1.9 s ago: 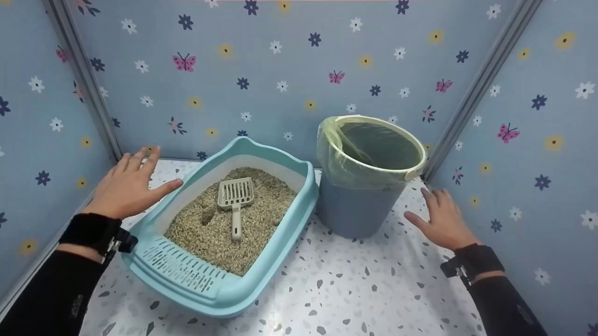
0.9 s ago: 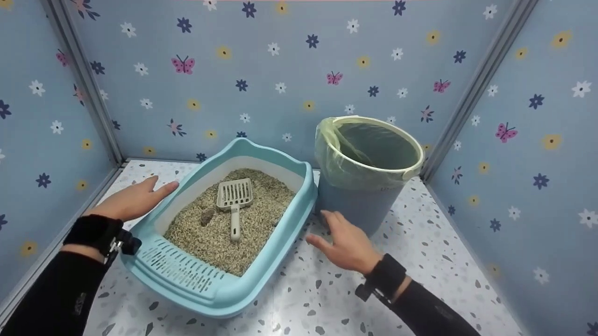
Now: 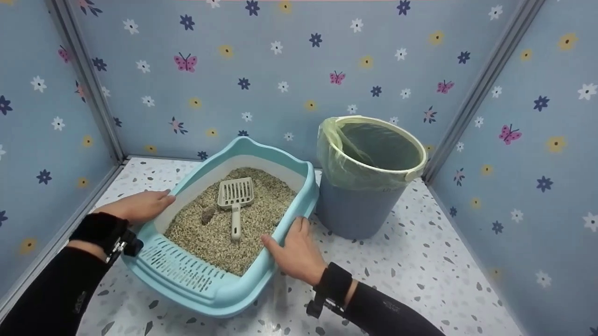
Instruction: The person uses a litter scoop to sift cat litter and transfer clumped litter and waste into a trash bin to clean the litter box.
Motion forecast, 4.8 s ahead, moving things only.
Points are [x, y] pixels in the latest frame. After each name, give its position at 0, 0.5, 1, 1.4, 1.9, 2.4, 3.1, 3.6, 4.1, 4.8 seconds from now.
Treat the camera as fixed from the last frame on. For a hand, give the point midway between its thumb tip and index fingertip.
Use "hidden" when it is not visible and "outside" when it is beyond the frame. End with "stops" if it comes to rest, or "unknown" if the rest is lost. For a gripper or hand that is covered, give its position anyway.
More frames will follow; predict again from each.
light blue litter box: [227, 227] [228, 227] [235, 227] [241, 226] [244, 227] [254, 228] [259, 229] stops
left hand: [166, 189] [168, 196] [175, 208] [179, 217] [182, 223] [188, 229] [193, 231] [198, 216] stops
right hand: [276, 219] [281, 217] [290, 212] [296, 210] [298, 214] [304, 214] [309, 215] [295, 204] [265, 228] [263, 221]

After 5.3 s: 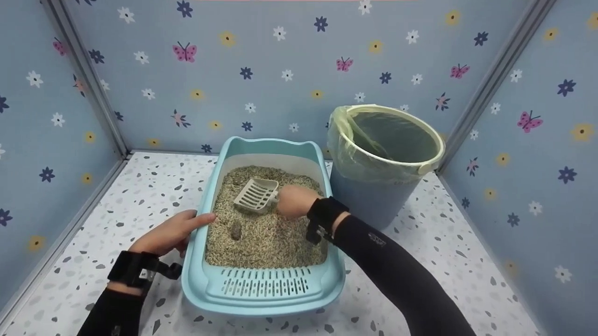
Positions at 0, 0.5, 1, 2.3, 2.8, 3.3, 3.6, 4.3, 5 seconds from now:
beige slotted litter scoop: [259, 195] [282, 218] [288, 245] [248, 235] [245, 231] [244, 225] [237, 217] [238, 208] [245, 192]
oblong brown litter clump: [236, 230] [236, 230] [236, 230] [225, 218] [224, 216] [223, 212] [223, 204] [227, 195] [237, 181]
small brown litter clump: hidden hidden hidden [246, 214] [246, 213] [245, 212] [245, 206] [248, 200] [258, 187]
right hand: [282, 202] [304, 203] [307, 216] [264, 233] [263, 224] [259, 217] [256, 211] [260, 209] [265, 197]

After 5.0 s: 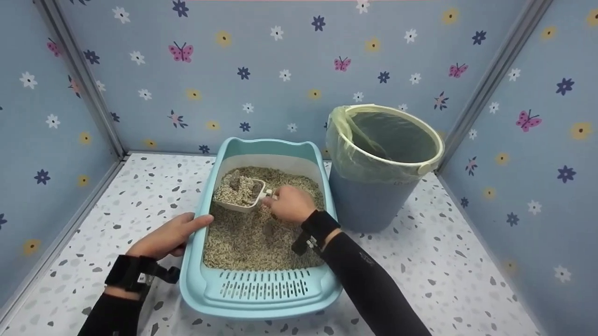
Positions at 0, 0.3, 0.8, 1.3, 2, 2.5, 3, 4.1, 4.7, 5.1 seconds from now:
beige slotted litter scoop: [243, 193] [248, 188] [256, 196] [269, 204] [287, 201] [297, 200] [291, 203] [284, 209] [300, 209] [296, 211]
oblong brown litter clump: [235, 183] [242, 175] [262, 196] [276, 206] [293, 204] [302, 202] [297, 205] [294, 213] [292, 216] [287, 220]
small brown litter clump: [256, 189] [263, 184] [271, 190] [285, 197] [302, 193] [311, 193] [306, 194] [298, 200] [309, 206] [304, 206]
right hand: [264, 199] [271, 195] [281, 202] [293, 207] [314, 203] [321, 203] [319, 203] [313, 207] [320, 208] [315, 210]

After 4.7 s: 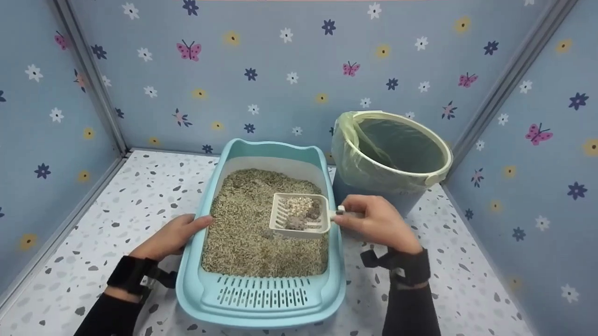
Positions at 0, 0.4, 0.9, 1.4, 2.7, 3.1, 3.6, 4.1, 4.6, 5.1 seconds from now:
beige slotted litter scoop: [304, 216] [299, 218] [287, 219] [294, 217] [303, 222] [302, 224] [303, 223] [300, 218] [312, 191] [359, 140]
oblong brown litter clump: [295, 222] [290, 226] [278, 227] [286, 224] [294, 230] [292, 233] [295, 232] [292, 226] [302, 196] [349, 142]
small brown litter clump: [313, 213] [307, 213] [296, 214] [300, 209] [298, 215] [297, 217] [298, 216] [297, 210] [310, 184] [359, 135]
right hand: [324, 215] [318, 217] [319, 217] [321, 217] [326, 220] [325, 222] [328, 221] [328, 218] [341, 196] [387, 152]

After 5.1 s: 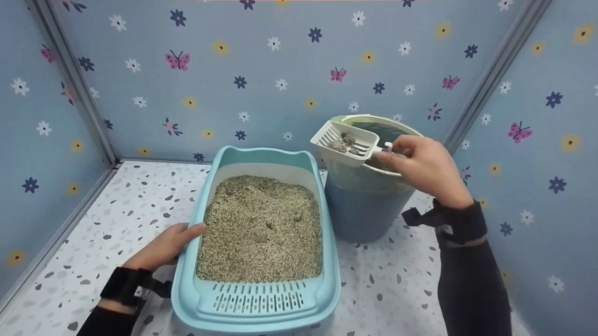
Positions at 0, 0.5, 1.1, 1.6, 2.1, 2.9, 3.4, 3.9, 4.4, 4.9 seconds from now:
beige slotted litter scoop: [349, 144] [383, 132] [385, 141] [383, 144] [383, 143] [371, 127] [319, 168] [295, 222] [296, 243] [296, 256]
oblong brown litter clump: [338, 146] [372, 134] [374, 149] hidden hidden hidden hidden hidden hidden hidden
small brown litter clump: [348, 139] [384, 129] [380, 137] hidden hidden hidden hidden hidden hidden hidden
right hand: [375, 154] [402, 144] [402, 150] [407, 150] [409, 146] [393, 141] [346, 176] [315, 216] [319, 228] [315, 231]

